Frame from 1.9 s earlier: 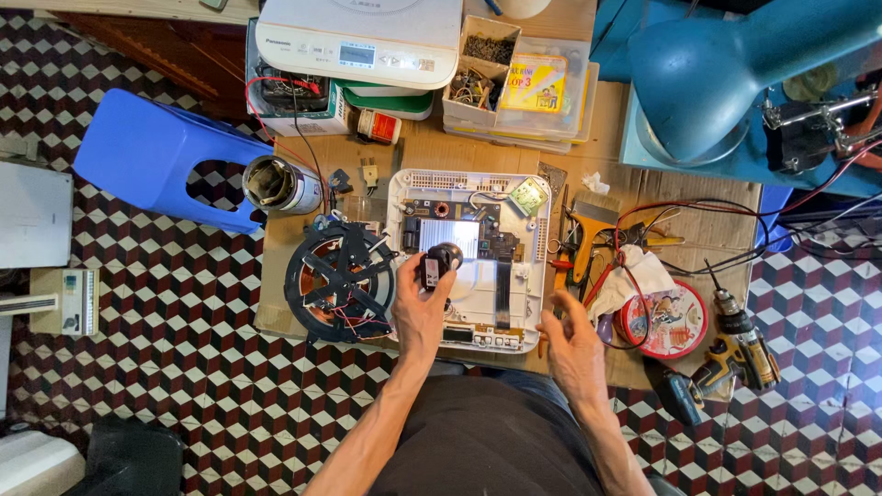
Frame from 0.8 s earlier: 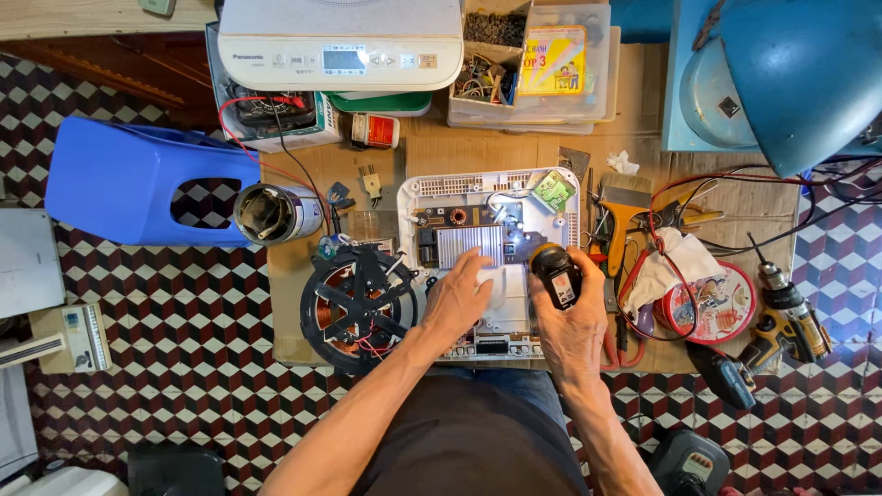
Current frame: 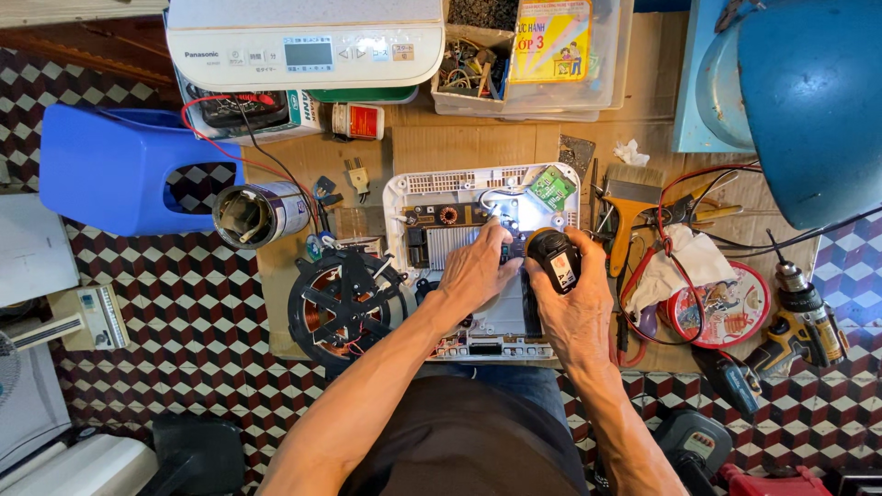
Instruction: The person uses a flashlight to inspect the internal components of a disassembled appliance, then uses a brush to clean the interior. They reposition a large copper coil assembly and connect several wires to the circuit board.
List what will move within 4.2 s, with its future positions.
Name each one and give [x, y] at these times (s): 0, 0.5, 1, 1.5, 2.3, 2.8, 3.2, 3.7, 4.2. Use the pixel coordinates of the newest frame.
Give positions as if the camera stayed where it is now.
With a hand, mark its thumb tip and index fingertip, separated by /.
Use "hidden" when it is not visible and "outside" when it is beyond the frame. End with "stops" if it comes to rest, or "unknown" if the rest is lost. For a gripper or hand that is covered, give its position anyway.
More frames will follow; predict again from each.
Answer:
black and yellow flashlight: [553, 259] [547, 259] [539, 262] [531, 263] stops
left hand: [517, 264]/[503, 237] [514, 268]/[502, 245] [502, 268]/[489, 250] [501, 273]/[487, 253] [497, 277]/[486, 257] [496, 279]/[485, 258] [495, 278]/[488, 258] [494, 277]/[490, 254] [498, 258]/[490, 244]
right hand: [532, 264]/[572, 231] [526, 265]/[566, 231] [519, 269]/[559, 232] [513, 273]/[551, 231] [508, 272]/[544, 236] [506, 272]/[544, 234] [505, 273]/[544, 234] [504, 273]/[541, 236] [512, 270]/[548, 231]

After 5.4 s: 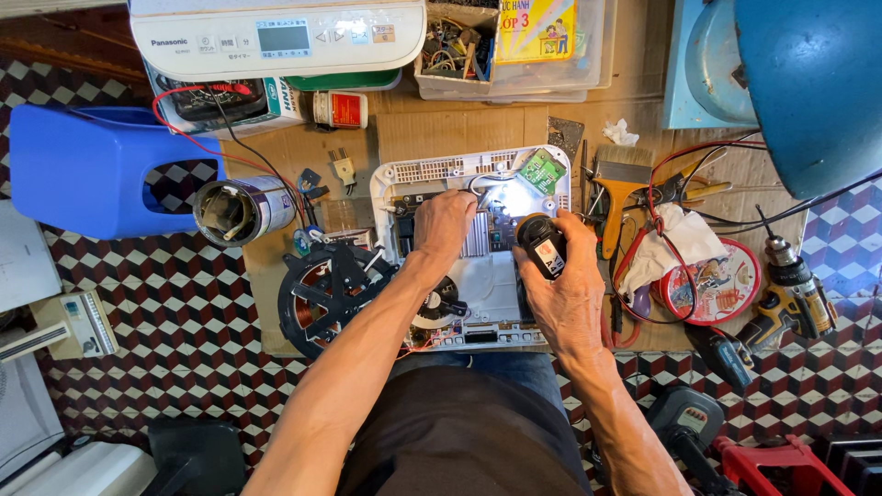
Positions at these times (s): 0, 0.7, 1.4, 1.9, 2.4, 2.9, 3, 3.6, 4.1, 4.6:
black and yellow flashlight: [542, 245] [534, 247] [520, 273] [534, 321] [530, 358] [539, 366] [543, 371] [583, 388] [649, 374] [628, 356]
left hand: [475, 205]/[471, 204] [473, 204]/[466, 198] [460, 258]/[455, 248] [489, 305]/[473, 254] [495, 309]/[474, 249] [499, 318]/[472, 249] [498, 320]/[469, 250] [499, 318]/[475, 248] [526, 295]/[492, 245] [536, 303]/[530, 275]
right hand: [519, 254]/[558, 216] [513, 259]/[551, 219] [499, 285]/[536, 243] [514, 326]/[556, 296] [507, 357]/[554, 338] [513, 367]/[563, 349] [518, 371]/[567, 354] [558, 389]/[609, 362] [624, 384]/[664, 344] [606, 368]/[638, 326]

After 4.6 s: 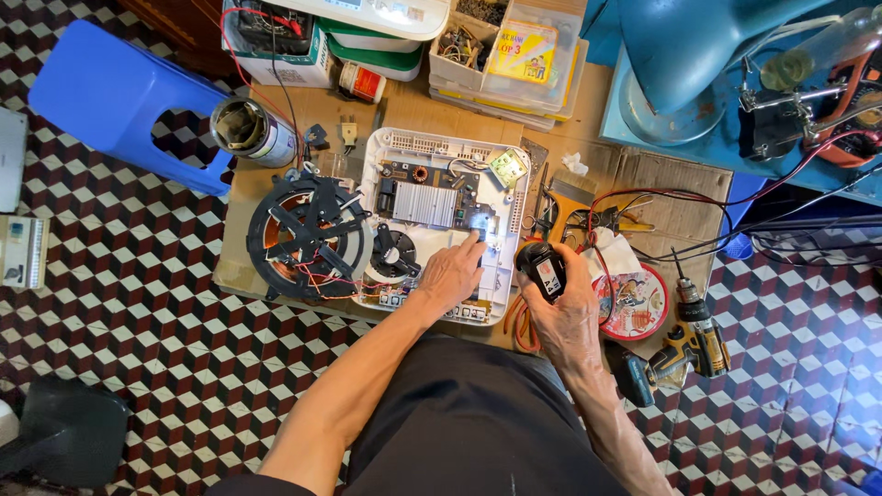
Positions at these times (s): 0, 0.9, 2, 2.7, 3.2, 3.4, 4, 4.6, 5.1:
black and yellow flashlight: [542, 270] [530, 253] [537, 223] [542, 220] [543, 217] [549, 216] [543, 218] [515, 224] [542, 234]
left hand: [480, 271]/[481, 245] [499, 262]/[481, 242] [502, 262]/[488, 241] [506, 254]/[495, 234] [505, 258]/[492, 238] [507, 256]/[492, 237] [505, 258]/[493, 233] [455, 238]/[437, 221] [448, 248]/[430, 236]
right hand: [523, 278]/[553, 247] [511, 259]/[546, 229] [523, 234]/[551, 199] [525, 228]/[554, 199] [526, 227]/[556, 197] [532, 224]/[564, 193] [526, 230]/[558, 195] [499, 235]/[529, 199] [518, 238]/[558, 214]

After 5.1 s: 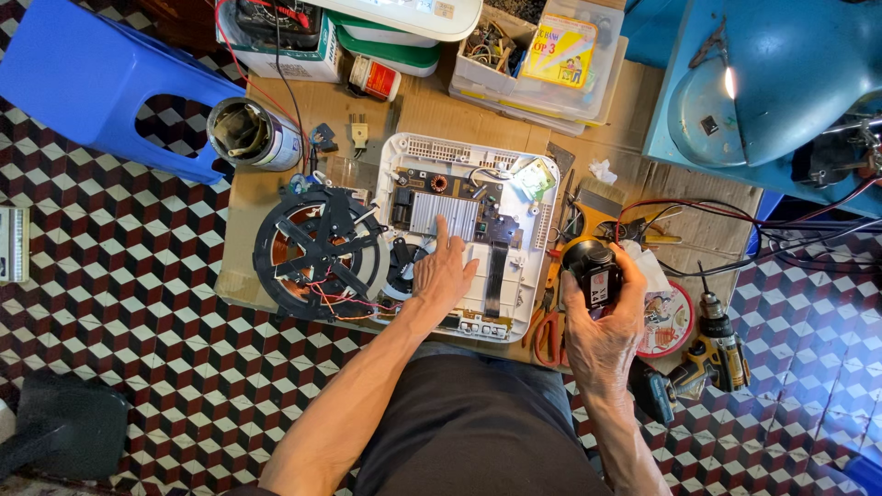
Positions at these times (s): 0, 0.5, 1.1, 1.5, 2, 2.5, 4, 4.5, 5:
black and yellow flashlight: [591, 274] [595, 281] [634, 264] [641, 239] [635, 221] [627, 220] [615, 243] stops
small green circuit board: [533, 179] [533, 179] [519, 181] [509, 189] hidden hidden [535, 176] [557, 175] [591, 168]
left hand: [475, 266]/[455, 253] [486, 230]/[479, 226] [513, 186]/[505, 187] [505, 189]/[500, 194] [548, 177]/[544, 151] [545, 180]/[543, 153] [530, 185]/[520, 171] [552, 202]/[541, 177] [581, 195]/[578, 149]
right hand: [566, 279]/[609, 252] [570, 282]/[617, 258] [611, 265]/[653, 240] [626, 244]/[658, 218] [629, 224]/[643, 207] [621, 222]/[636, 206] [623, 241]/[611, 241] [613, 243]/[617, 242] [615, 255]/[620, 246]

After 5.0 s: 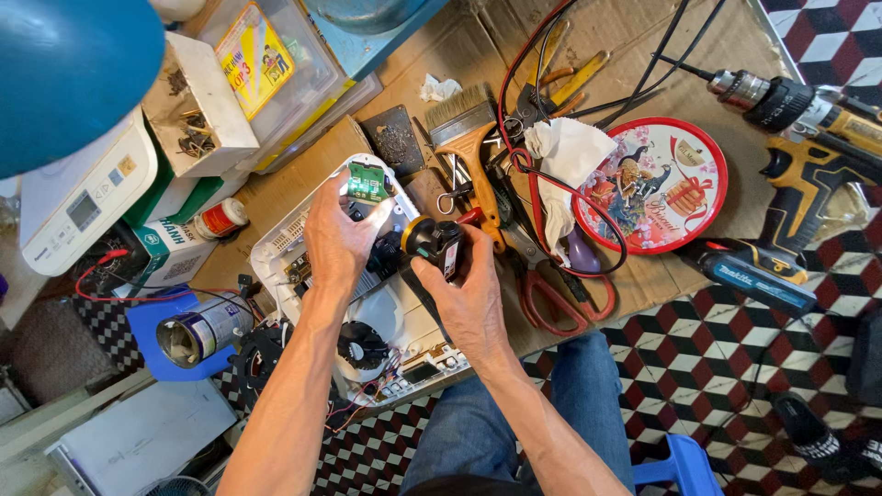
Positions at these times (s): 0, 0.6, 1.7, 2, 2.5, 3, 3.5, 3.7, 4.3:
black and yellow flashlight: [433, 245] [452, 232] [417, 303] [335, 371] [328, 401] [332, 342] [351, 256] [362, 243] [377, 222]
small green circuit board: [365, 182] [367, 163] [322, 221] [322, 221] [322, 221] [322, 221] [330, 233] [334, 238] [343, 252]
open white induction cooker base with electronics: [364, 282] [364, 282] [364, 282] [364, 282] [364, 282] [364, 282] [364, 282] [329, 339] [353, 340]
left hand: [391, 205]/[348, 173] [385, 187]/[345, 151] [352, 331]/[342, 306] [313, 409]/[318, 381] [321, 427]/[323, 401] [364, 286]/[310, 263] [326, 240]/[319, 228] [319, 224]/[319, 214] [327, 207]/[333, 209]
right hand: [419, 264]/[450, 230] [430, 247]/[465, 209] [394, 324]/[432, 278] [314, 396]/[354, 342] [307, 425]/[351, 380] [313, 365]/[349, 315] [340, 257]/[351, 256] [361, 236]/[369, 238] [370, 215]/[385, 219]

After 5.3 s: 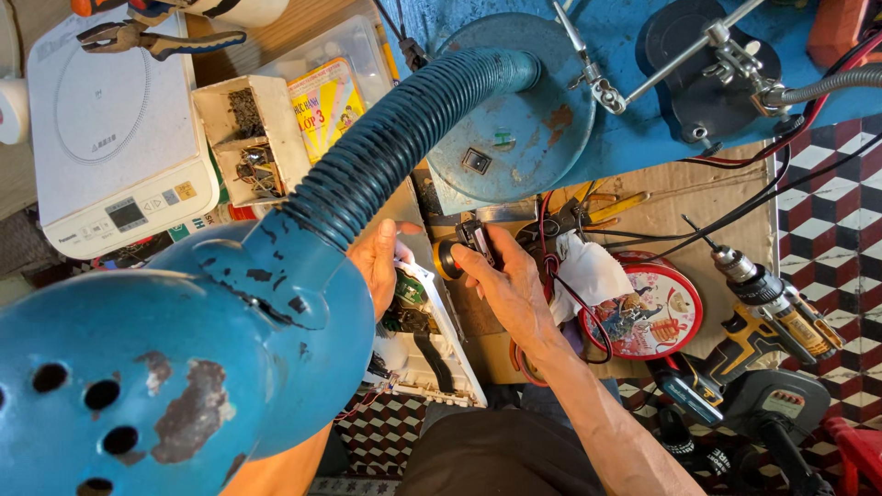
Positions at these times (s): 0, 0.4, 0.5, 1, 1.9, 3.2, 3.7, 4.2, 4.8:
black and yellow flashlight: [463, 251] [462, 252] [463, 254] [476, 264] [478, 338] [473, 338] [476, 333] [477, 333] [404, 371]
small green circuit board: [409, 289] [408, 293] [410, 293] [411, 283] [411, 272] [407, 269] [396, 280] [395, 284] [359, 324]
open white induction cooker base with electronics: [393, 331] [393, 333] [395, 334] [387, 334] [366, 348] stops
left hand: [390, 223]/[410, 244] [394, 234]/[411, 252] [395, 234]/[404, 260] [389, 217]/[392, 222] [434, 257]/[445, 245] [441, 246]/[450, 239] [435, 255]/[445, 244] [438, 254]/[447, 245] [408, 304]/[409, 285]
right hand: [459, 251]/[461, 235] [456, 255]/[463, 234] [454, 256]/[463, 238] [472, 263]/[473, 258] [473, 348]/[487, 319] [466, 350]/[481, 322] [468, 346]/[484, 318] [467, 347]/[486, 316] [390, 394]/[412, 338]

